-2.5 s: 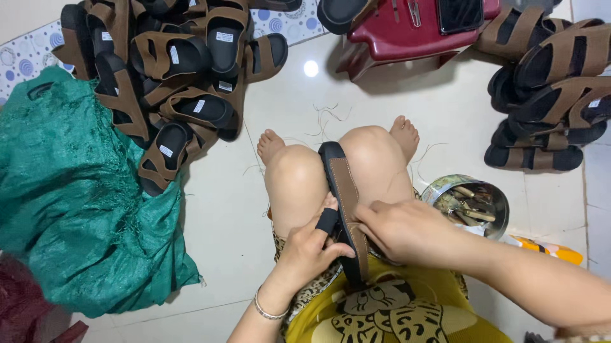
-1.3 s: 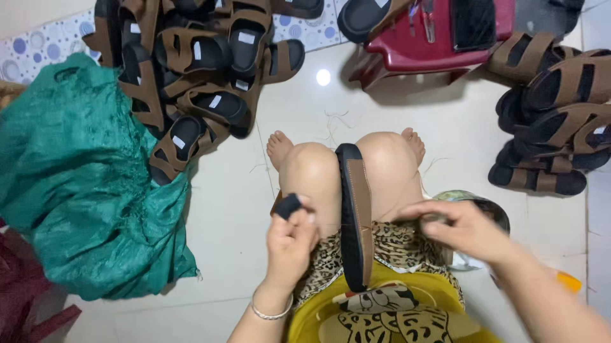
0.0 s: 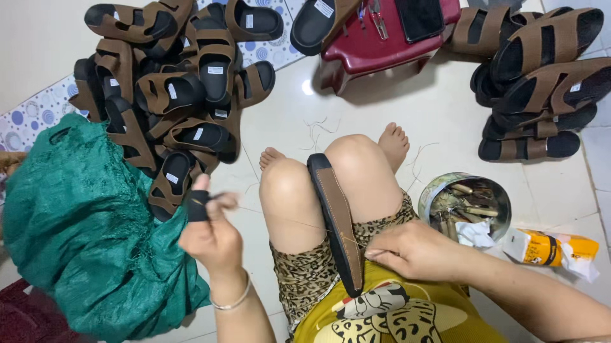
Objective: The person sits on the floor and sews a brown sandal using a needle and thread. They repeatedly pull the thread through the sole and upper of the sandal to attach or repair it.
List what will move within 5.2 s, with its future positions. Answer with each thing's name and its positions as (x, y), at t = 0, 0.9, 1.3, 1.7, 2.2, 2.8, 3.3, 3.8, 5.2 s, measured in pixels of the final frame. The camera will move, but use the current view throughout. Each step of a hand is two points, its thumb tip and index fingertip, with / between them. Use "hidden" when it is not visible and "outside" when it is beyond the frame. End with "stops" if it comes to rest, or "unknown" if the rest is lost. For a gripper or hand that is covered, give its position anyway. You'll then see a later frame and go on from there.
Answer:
sewing awl: hidden (349, 227) (349, 229) (348, 228) (353, 228) (431, 182) (348, 228) (346, 226) (369, 203)
thin brown thread: (315, 227) (314, 232) (357, 174) (357, 174) (322, 238) (359, 172) (329, 238) (296, 247) (308, 230)
left hand: (214, 203)/(203, 181) (276, 227)/(267, 213) (337, 257)/(313, 204) (346, 251)/(324, 208) (311, 244)/(304, 239) (305, 235)/(300, 220) (331, 246)/(322, 225) (339, 248)/(326, 224) (361, 237)/(348, 256)
right hand: (369, 255)/(371, 259) (377, 236)/(348, 220) (376, 237)/(348, 226) (380, 248)/(348, 224) (353, 234)/(343, 212) (435, 194)/(414, 179) (371, 236)/(348, 225) (367, 245)/(351, 224) (344, 218)/(352, 223)

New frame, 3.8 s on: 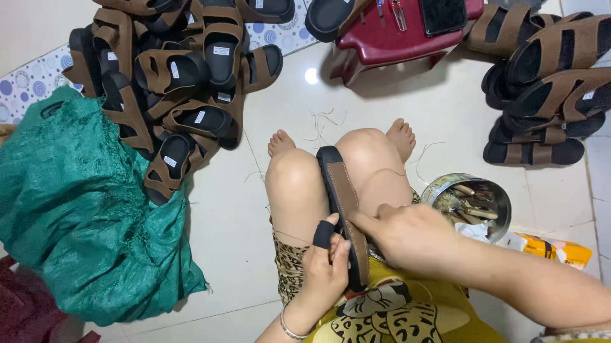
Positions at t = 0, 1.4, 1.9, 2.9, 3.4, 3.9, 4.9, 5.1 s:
sewing awl: (353, 221) (383, 199) (364, 227) (519, 118) (394, 251) (382, 257) (408, 195) (468, 149)
thin brown thread: (301, 239) (315, 223) (315, 225) (428, 162) (316, 213) (308, 214) (309, 220) (306, 221)
left hand: (344, 243)/(333, 217) (369, 233)/(354, 252) (336, 292)/(334, 295) (327, 246)/(319, 260) (269, 206)/(266, 186) (227, 191)/(242, 178) (227, 186)/(240, 185) (220, 199)/(223, 205)
right hand: (373, 241)/(359, 219) (356, 213)/(363, 218) (344, 238)/(331, 237) (493, 119)/(493, 113) (378, 252)/(375, 258) (378, 275)/(365, 253) (395, 187)/(394, 200) (448, 154)/(448, 130)

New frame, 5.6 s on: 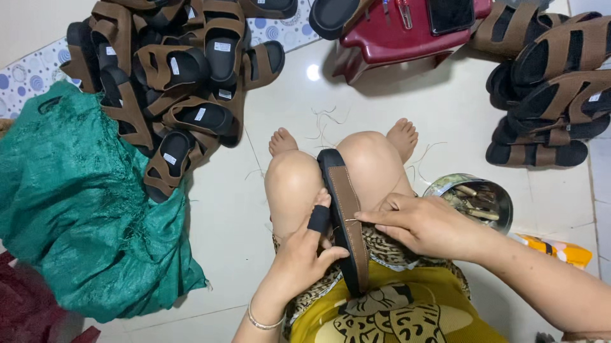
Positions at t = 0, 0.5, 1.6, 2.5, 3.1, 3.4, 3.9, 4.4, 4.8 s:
brown sandal with black sole: (345, 221) (345, 221) (360, 225) (358, 223) stops
sewing awl: (359, 221) (359, 220) (372, 228) (367, 223) (416, 222) (417, 263) (377, 227) stops
thin brown thread: (387, 195) (387, 195) (387, 195) (311, 236) (307, 219) (311, 228) (307, 241) (312, 230) (316, 226)
left hand: (347, 252)/(327, 196) (354, 250)/(328, 197) (370, 261)/(346, 198) (358, 245)/(349, 247) (164, 184)/(165, 194) (54, 189)/(92, 159) (116, 217)/(132, 195) (241, 214)/(227, 209) (265, 216)/(249, 216)
right hand: (382, 229)/(357, 217) (390, 234)/(364, 215) (390, 234)/(364, 221) (376, 235)/(363, 213) (391, 234)/(378, 226) (395, 269)/(390, 266) (367, 230)/(366, 225) (388, 237)/(367, 214) (390, 242)/(370, 224)

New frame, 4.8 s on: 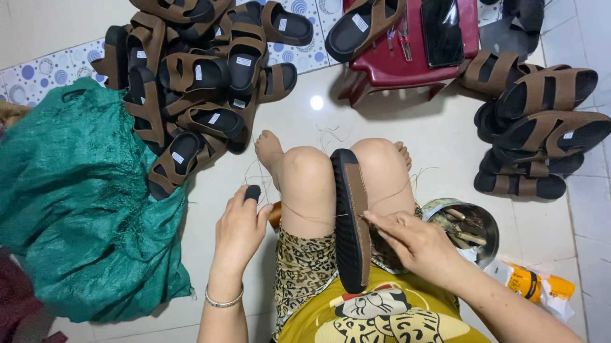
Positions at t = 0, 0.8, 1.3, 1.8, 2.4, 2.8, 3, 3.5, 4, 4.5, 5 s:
sewing awl: (372, 222) (376, 223) (381, 221) (376, 220) (376, 219) (365, 214) (430, 194) (420, 207) (410, 219) (407, 212) (403, 203)
thin brown thread: (315, 220) (315, 220) (315, 220) (315, 220) (315, 220) (303, 213) (393, 196) (379, 211) (391, 195) (319, 213) (359, 214)
left hand: (269, 208)/(253, 208) (274, 212)/(259, 212) (276, 213)/(260, 214) (274, 213)/(261, 211) (276, 207)/(267, 208) (374, 243)/(342, 204) (377, 249)/(340, 205) (281, 212)/(271, 195) (314, 220)/(311, 202) (239, 215)/(241, 216) (331, 232)/(322, 229)
right hand: (385, 236)/(368, 216) (386, 236)/(376, 209) (389, 233)/(383, 203) (383, 231)/(375, 201) (385, 232)/(378, 201) (370, 220)/(360, 194) (429, 192)/(415, 171) (402, 217)/(394, 197) (412, 226)/(394, 217) (505, 147)/(504, 150) (387, 205)/(380, 182)

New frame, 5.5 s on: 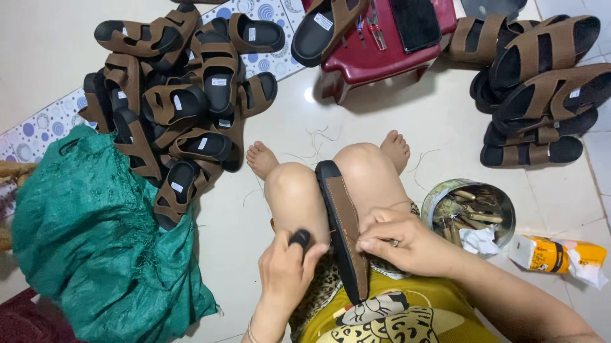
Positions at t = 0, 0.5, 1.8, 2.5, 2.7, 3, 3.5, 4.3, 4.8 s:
sewing awl: (388, 242) (390, 205) (351, 225) (352, 223) (357, 223) (386, 220) (387, 222) (388, 252) (516, 142)
thin brown thread: (346, 231) (348, 239) (375, 184) (329, 235) (334, 236) (363, 219) (350, 222) (370, 197) (316, 227)
left hand: (325, 247)/(301, 237) (346, 303)/(316, 316) (343, 252)/(322, 200) (319, 238)/(309, 241) (315, 245)/(323, 248) (329, 237)/(331, 235) (284, 232)/(274, 212) (334, 248)/(327, 238) (220, 237)/(216, 229)
right hand: (363, 246)/(357, 252) (371, 201)/(376, 229) (376, 233)/(350, 223) (355, 231)/(345, 206) (360, 231)/(352, 204) (401, 224)/(380, 204) (369, 238)/(376, 248) (396, 254)/(394, 247) (483, 129)/(488, 136)

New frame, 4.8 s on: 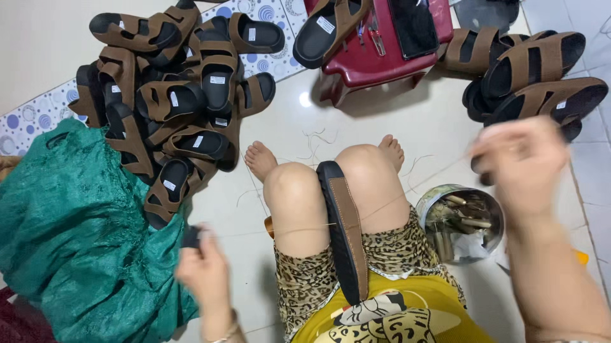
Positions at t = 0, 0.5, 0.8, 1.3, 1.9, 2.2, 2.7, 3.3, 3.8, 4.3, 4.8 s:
brown sandal with black sole: (344, 232) (344, 232) (344, 231) (346, 233) (346, 233) (343, 230) (341, 228) (356, 227) (357, 234) (352, 232) (352, 232)
sewing awl: (511, 148) (379, 215) (390, 233) (391, 199) (360, 223) (352, 219) (346, 218) (368, 215) (371, 221) (434, 223) (385, 238)
thin brown thread: (315, 227) (345, 228) (351, 230) (345, 235) (313, 233) (321, 215) (317, 212) (304, 209) (348, 230) (389, 215) (323, 214)
left hand: (216, 236)/(212, 227) (336, 259)/(312, 278) (346, 265)/(323, 217) (344, 271)/(319, 291) (283, 226)/(262, 204) (342, 247)/(320, 186) (344, 245)/(326, 188) (265, 222)/(245, 218) (333, 229)/(336, 220) (304, 219)/(290, 199) (189, 211)/(188, 224)
right hand: (480, 134)/(485, 142) (363, 229)/(350, 190) (365, 239)/(370, 245) (372, 193)/(382, 222) (379, 235)/(355, 215) (373, 233)/(349, 217) (350, 223)/(346, 216) (376, 229)/(370, 207) (372, 231)/(365, 204) (443, 225)/(418, 187) (386, 246)/(394, 237)

